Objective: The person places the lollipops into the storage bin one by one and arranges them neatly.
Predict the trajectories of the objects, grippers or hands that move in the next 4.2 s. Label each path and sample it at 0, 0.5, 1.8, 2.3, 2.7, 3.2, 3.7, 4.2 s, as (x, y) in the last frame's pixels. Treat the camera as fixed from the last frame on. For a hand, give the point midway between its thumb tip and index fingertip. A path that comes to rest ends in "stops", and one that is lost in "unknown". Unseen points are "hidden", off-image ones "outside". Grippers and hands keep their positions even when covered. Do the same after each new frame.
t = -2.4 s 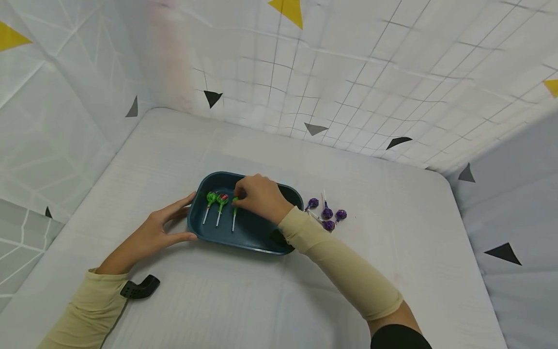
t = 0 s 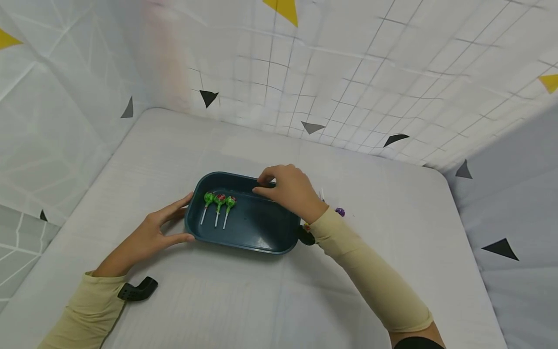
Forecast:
purple lollipop: (340, 212) hidden (339, 214) (337, 214) (338, 215) (337, 213) (329, 208) (319, 203)
right hand: (262, 189) (289, 200) (344, 209) (343, 212) (345, 212) (345, 208) (337, 204) (327, 199)

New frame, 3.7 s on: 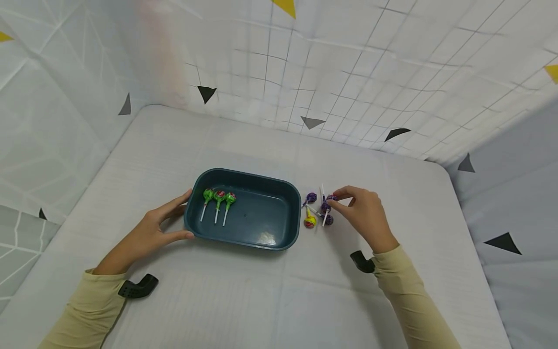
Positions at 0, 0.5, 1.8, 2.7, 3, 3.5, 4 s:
purple lollipop: (329, 205) (319, 199) (287, 194) (266, 192) (259, 194) (245, 199) (239, 204)
right hand: (337, 200) (327, 195) (293, 191) (273, 188) (265, 190) (252, 194) (244, 197)

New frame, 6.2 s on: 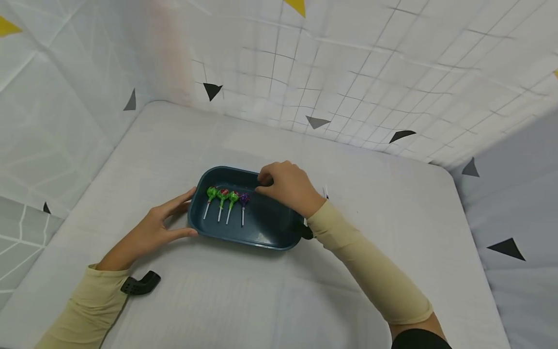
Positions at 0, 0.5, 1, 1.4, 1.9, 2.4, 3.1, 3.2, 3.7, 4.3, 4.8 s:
purple lollipop: (315, 198) (315, 198) (312, 200) (312, 200) (313, 199) (314, 197) (315, 195) (315, 194) (305, 194) (290, 198) (280, 199)
right hand: (263, 186) (310, 182) (320, 198) (319, 198) (320, 197) (321, 194) (321, 191) (321, 190) (311, 190) (295, 193) (285, 193)

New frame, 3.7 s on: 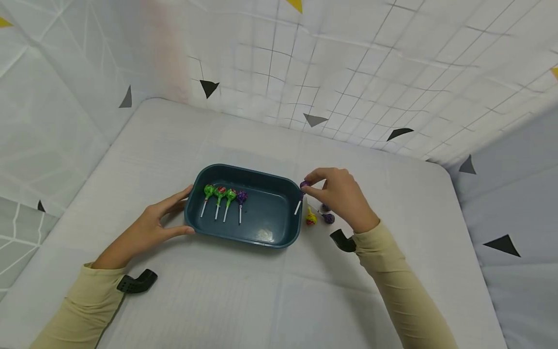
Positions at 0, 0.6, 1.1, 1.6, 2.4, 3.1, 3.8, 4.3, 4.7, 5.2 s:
purple lollipop: (303, 192) (287, 196) (277, 197) (268, 197) (253, 205) stops
right hand: (308, 188) (292, 191) (282, 191) (272, 192) (258, 194) (256, 199) (260, 192) (283, 188) (306, 195) (328, 204)

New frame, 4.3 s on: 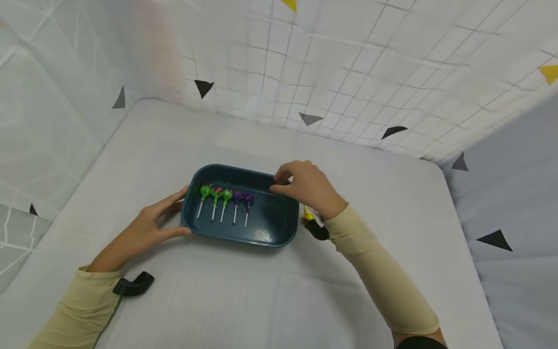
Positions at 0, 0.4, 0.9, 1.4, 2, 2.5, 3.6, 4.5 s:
purple lollipop: (324, 217) (324, 217) (324, 217) (324, 216) (327, 212) (327, 214) (326, 209) (310, 198)
right hand: (279, 187) (302, 194) (324, 203) (331, 217) (335, 212) (334, 212) (332, 205) (315, 195)

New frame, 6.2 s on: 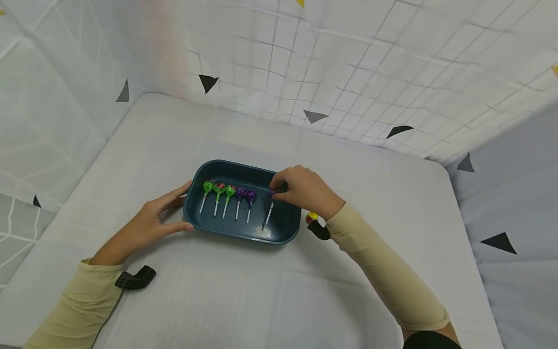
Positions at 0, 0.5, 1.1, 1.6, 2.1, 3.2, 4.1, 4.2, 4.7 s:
purple lollipop: (272, 201) (266, 202) stops
right hand: (277, 195) (270, 194) (266, 197) (264, 198) (266, 190) (332, 199) (330, 192) (329, 192) (325, 196)

